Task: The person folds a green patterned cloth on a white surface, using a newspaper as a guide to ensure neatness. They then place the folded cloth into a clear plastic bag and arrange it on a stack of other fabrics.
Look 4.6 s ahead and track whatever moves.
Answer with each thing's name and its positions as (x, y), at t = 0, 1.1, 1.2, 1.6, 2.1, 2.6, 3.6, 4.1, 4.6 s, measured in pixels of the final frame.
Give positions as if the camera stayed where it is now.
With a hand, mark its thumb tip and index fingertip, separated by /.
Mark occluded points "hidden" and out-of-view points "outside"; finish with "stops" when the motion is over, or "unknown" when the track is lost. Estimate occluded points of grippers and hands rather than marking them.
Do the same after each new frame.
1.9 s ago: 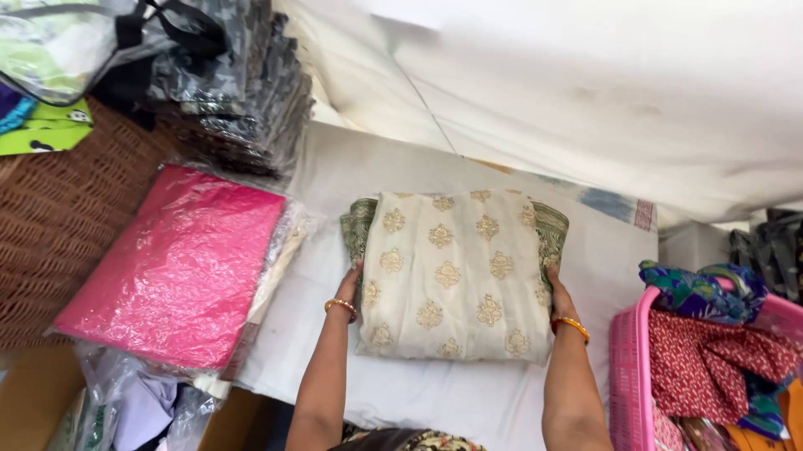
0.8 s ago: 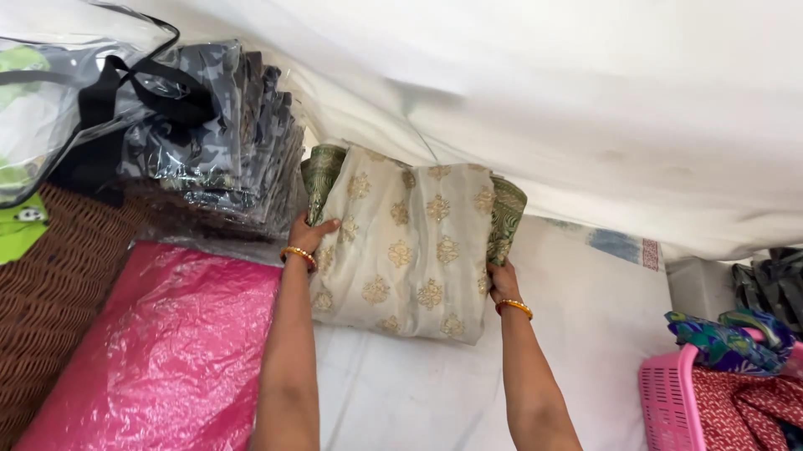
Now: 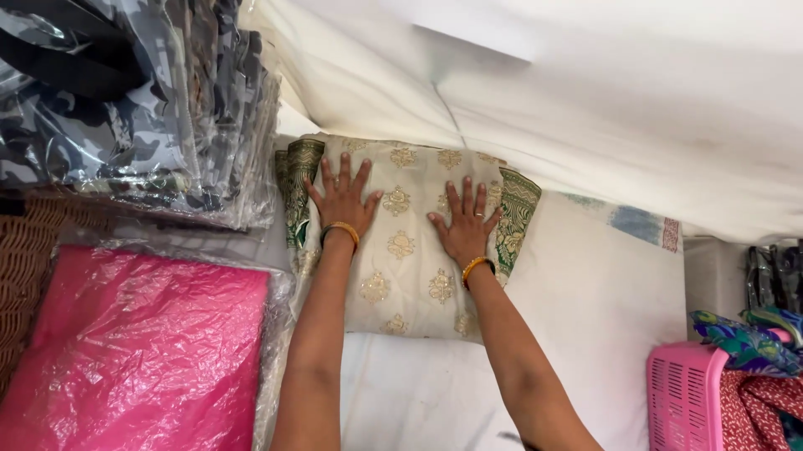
cream folded saree with gold motifs: (401, 238) (406, 229) (406, 229) (406, 229) (404, 248) (411, 253) (125, 419) (109, 439) (110, 441)
left hand: (379, 193)/(366, 160) outside outside (342, 438)/(336, 422) (330, 223)/(272, 203) (338, 226)/(317, 215) outside outside outside
right hand: (429, 213)/(450, 183) (486, 383)/(495, 354) (486, 378)/(497, 350) (483, 316)/(506, 288) (483, 245)/(518, 243) (489, 254)/(496, 249) (207, 227)/(199, 181) (256, 245)/(257, 203) (482, 348)/(487, 315)

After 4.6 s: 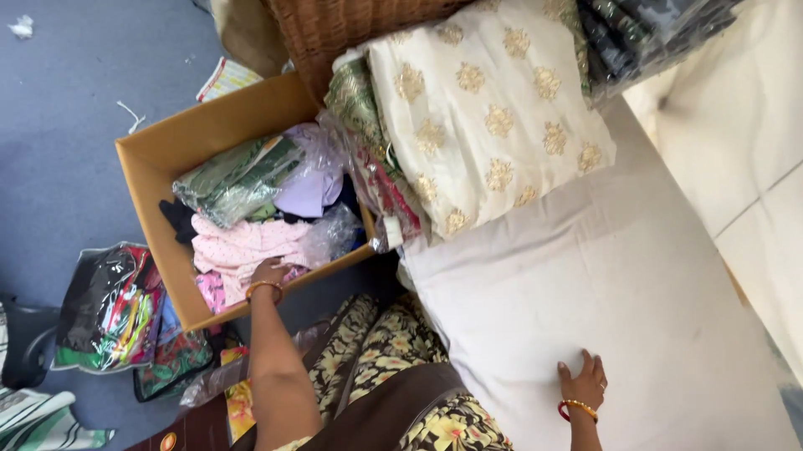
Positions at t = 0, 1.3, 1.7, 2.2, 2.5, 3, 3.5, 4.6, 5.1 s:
green leaf-patterned cloth: (238, 179) (313, 208) (313, 220) (260, 195) (259, 205) (311, 183) stops
clear plastic bag: (251, 175) (322, 202) (325, 220) (257, 203) (174, 190) (170, 93) (319, 267) (331, 235) (331, 235)
left hand: (293, 264)/(280, 260) (372, 270)/(379, 280) (274, 233)/(259, 238) (212, 182)/(224, 203) (178, 131)/(197, 146) (131, 157)/(136, 161) (384, 311)/(381, 256) (303, 170)/(294, 159) (267, 168)/(248, 126)
right hand: (560, 362)/(588, 349) (562, 345)/(573, 345) (558, 338)/(566, 336) (550, 338)/(554, 336) (530, 329)/(534, 322) (488, 307)/(490, 290) (366, 296)/(365, 281) (463, 299)/(461, 283) (484, 314)/(482, 299)

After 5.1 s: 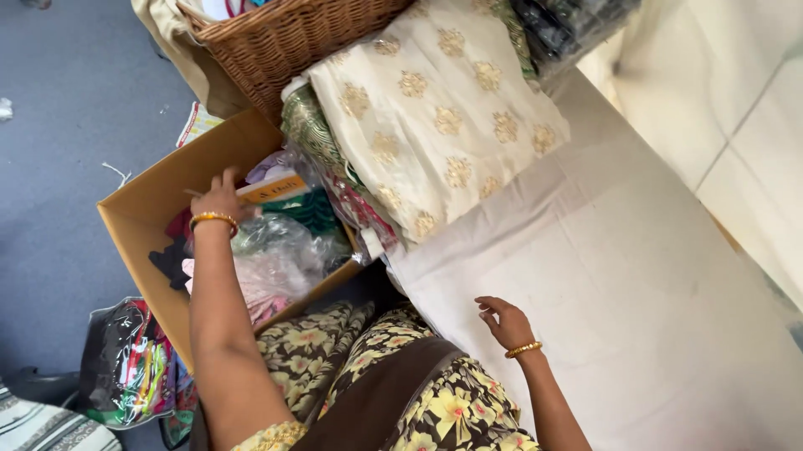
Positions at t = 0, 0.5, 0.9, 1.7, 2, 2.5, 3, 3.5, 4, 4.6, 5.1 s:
green leaf-patterned cloth: (305, 210) (313, 208) (279, 217) (311, 216) (312, 168) (755, 262) outside (750, 324) (670, 326) (604, 338) (584, 337)
newspaper sheet with red masthead: (270, 190) (263, 184) (260, 188) (288, 193) stops
left hand: (255, 208)/(234, 173) (291, 225)/(295, 207) (327, 226)/(297, 207) (304, 200)/(304, 199) (265, 133)/(267, 124) outside outside (727, 163)/(730, 164) (572, 224)/(569, 218) (491, 256)/(489, 254) (539, 243)/(512, 243)
right hand: (480, 313)/(476, 300) (498, 346)/(496, 333) (517, 359)/(514, 346) (508, 333)/(506, 320) (512, 350)/(509, 336) (515, 384)/(518, 358) (780, 387)/outside outside (730, 440)/(733, 422) outside (624, 445)/(612, 446)

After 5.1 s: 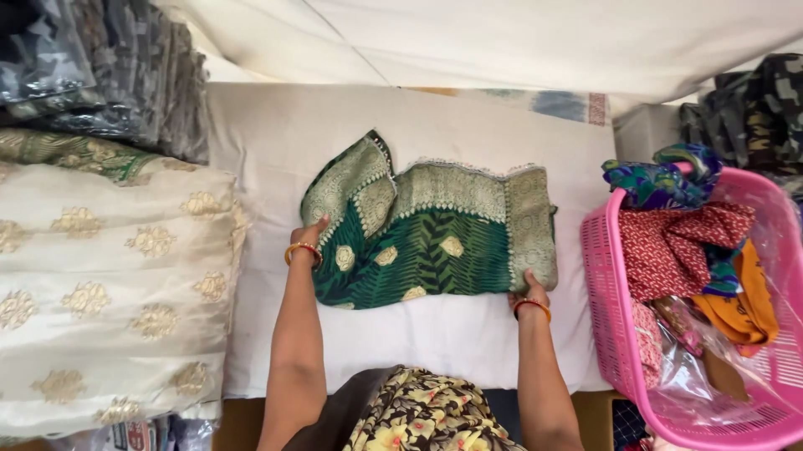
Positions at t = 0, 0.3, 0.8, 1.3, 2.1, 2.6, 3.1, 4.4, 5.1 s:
green leaf-patterned cloth: (429, 238) (426, 240) (396, 220) (387, 326) (404, 210) (411, 194) (411, 194) (398, 200) (402, 181)
left hand: (327, 217)/(315, 235) (293, 206)/(280, 211) (175, 184)/(166, 169) (111, 275)/(116, 257) (281, 114)/(265, 118) (311, 213)/(301, 197) (287, 223)/(279, 229) (251, 200)/(235, 209) (238, 134)/(245, 134)
right hand: (529, 267)/(528, 273) (554, 266)/(550, 262) (638, 246)/(635, 229) (683, 346)/(682, 323) (572, 198)/(575, 200) (556, 243)/(558, 222) (563, 233)/(562, 224) (557, 278)/(579, 285) (586, 249)/(590, 237)

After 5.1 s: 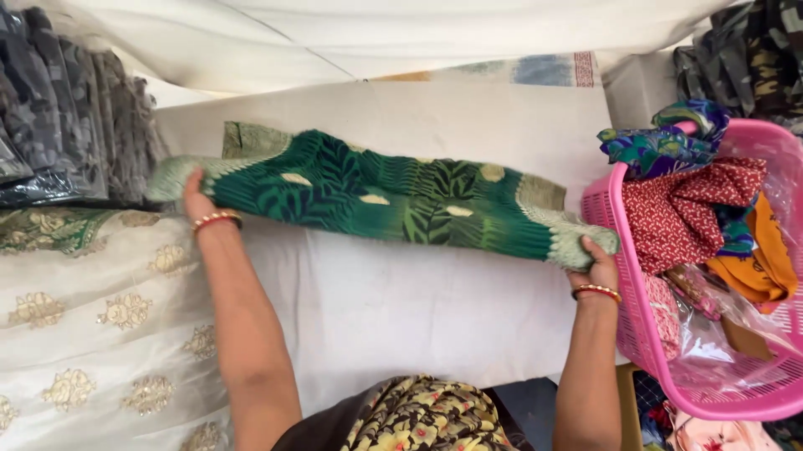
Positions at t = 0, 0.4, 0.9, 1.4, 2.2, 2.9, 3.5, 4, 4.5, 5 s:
green leaf-patterned cloth: (383, 194) (374, 135) (390, 124) (397, 176) (366, 187) stops
newspaper sheet with red masthead: hidden hidden hidden hidden outside outside outside outside (356, 365) (318, 323)
left hand: (197, 167)/(205, 164) (121, 56)/(104, 57) (179, 138)/(156, 142) (217, 204)/(184, 212) (303, 331)/(297, 323) (204, 426)/(181, 429) outside outside (357, 352)/(363, 315) (429, 276)/(421, 247)
right hand: (582, 238)/(585, 224) (631, 120)/(631, 123) (591, 141)/(607, 143) (579, 214)/(580, 213) (463, 245)/(471, 214) (373, 290)/(362, 270) (305, 335)/(287, 323) outside/(232, 408) (368, 416)/(390, 295) (413, 283)/(469, 218)

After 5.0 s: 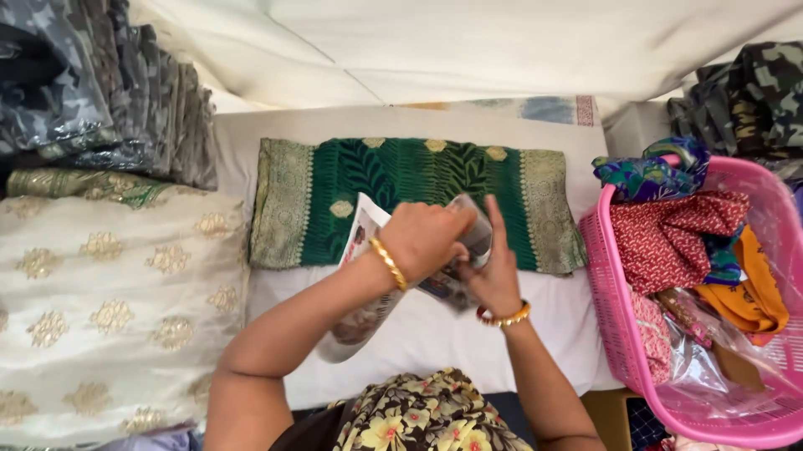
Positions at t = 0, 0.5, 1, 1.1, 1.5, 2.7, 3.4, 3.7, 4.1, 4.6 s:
green leaf-patterned cloth: (414, 194) (414, 194) (414, 194) (414, 194) (414, 194) (414, 194) (414, 194) (385, 195) (376, 194) (360, 189)
newspaper sheet with red masthead: (364, 282) (364, 222) (372, 168) (368, 168) (365, 166) (393, 177) (378, 163) stops
newspaper sheet with blue advert: (458, 257) (483, 215) (470, 205) (469, 204) (469, 208) (499, 196) (491, 197) (491, 197) (482, 198) (470, 209)
left hand: (465, 250)/(459, 222) (354, 188)/(353, 179) (412, 190)/(393, 164) (416, 203)/(391, 178) (407, 205)/(402, 187) (459, 260)/(469, 225) (453, 238)/(458, 223) (453, 237)/(464, 209) (450, 238)/(464, 209) (450, 230)/(454, 219)
right hand: (448, 261)/(505, 198) (504, 189)/(509, 181) (488, 190)/(522, 156) (490, 202)/(528, 173) (493, 215)/(531, 187) (513, 202)/(522, 200) (522, 208)/(561, 188) (522, 212)/(549, 205) (510, 205)/(526, 188) (415, 209)/(421, 174)

